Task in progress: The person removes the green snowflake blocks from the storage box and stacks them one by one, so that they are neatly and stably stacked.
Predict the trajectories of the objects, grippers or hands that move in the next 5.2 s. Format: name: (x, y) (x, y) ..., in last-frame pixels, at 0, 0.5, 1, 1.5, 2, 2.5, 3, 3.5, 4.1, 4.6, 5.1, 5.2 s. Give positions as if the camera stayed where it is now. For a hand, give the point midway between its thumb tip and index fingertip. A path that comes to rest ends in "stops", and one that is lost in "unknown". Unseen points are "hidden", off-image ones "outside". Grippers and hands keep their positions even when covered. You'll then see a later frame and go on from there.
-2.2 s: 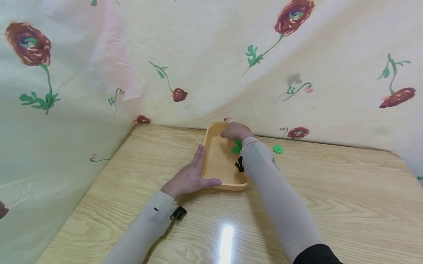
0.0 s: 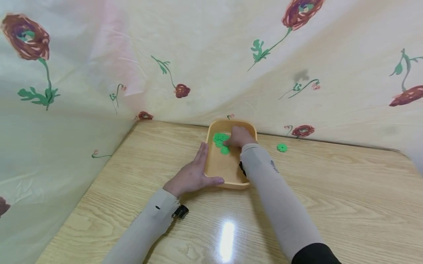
green snowflake block: hidden (226, 131) (227, 119) (242, 115) (256, 133) (254, 134) (255, 134) (255, 134) (287, 132) (283, 145) stops
right hand: (233, 144) (234, 133) (234, 119) (251, 116) (265, 134) (264, 135) (264, 135) (264, 134) (297, 135) (294, 146) stops

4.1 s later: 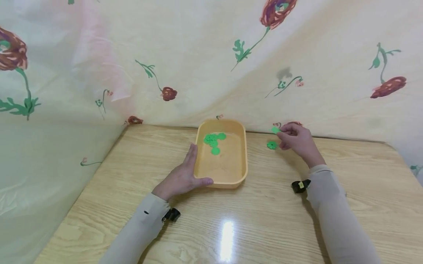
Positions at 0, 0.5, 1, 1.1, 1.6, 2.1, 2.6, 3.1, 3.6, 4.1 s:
green snowflake block: (275, 130) (273, 142) stops
right hand: (285, 132) (283, 143) (282, 144) (282, 144) (281, 143) (282, 143) (282, 148) (282, 140) (272, 122) (245, 109)

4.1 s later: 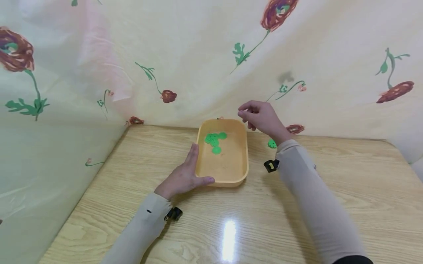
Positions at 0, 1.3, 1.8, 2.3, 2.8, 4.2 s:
green snowflake block: (223, 136) (223, 136) (220, 140) (217, 137) (217, 122) (244, 132)
right hand: (245, 112) (227, 134) (229, 140) (225, 139) (222, 122) (253, 134)

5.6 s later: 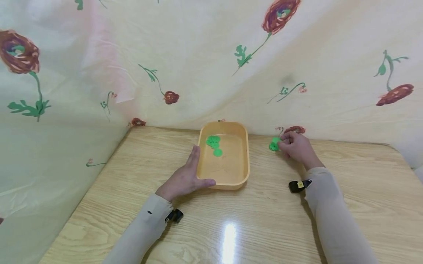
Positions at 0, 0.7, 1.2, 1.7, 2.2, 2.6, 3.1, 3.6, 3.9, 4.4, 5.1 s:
green snowflake block: (217, 153) (217, 153) (217, 153) (217, 153) (217, 153) (217, 153) (217, 153) (217, 153) (217, 153) (217, 153) (217, 144)
right hand: (285, 142) (285, 149) (284, 149) (284, 148) (283, 146) (280, 134) (256, 114) (225, 118) (218, 126) (223, 148) (225, 145)

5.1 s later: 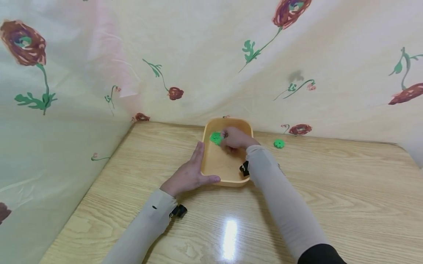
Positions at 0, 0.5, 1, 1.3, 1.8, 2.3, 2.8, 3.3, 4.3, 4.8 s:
green snowflake block: (222, 141) (220, 135) (218, 138) (218, 137) (219, 133) (219, 119) (238, 117) (251, 135) (251, 135) (274, 131)
right hand: (229, 143) (227, 135) (225, 138) (226, 136) (228, 132) (227, 119) (247, 116) (260, 134) (260, 135) (283, 131)

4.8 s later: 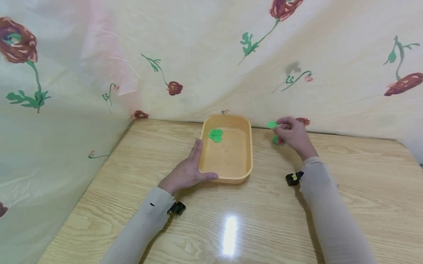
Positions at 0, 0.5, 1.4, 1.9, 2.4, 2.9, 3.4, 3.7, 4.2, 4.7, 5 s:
green snowflake block: (272, 125) (279, 137) (277, 141) stops
right hand: (282, 126) (289, 138) (288, 142) (288, 140) (290, 133) (281, 119) (266, 109) (251, 105) (227, 110) (227, 128) (226, 134)

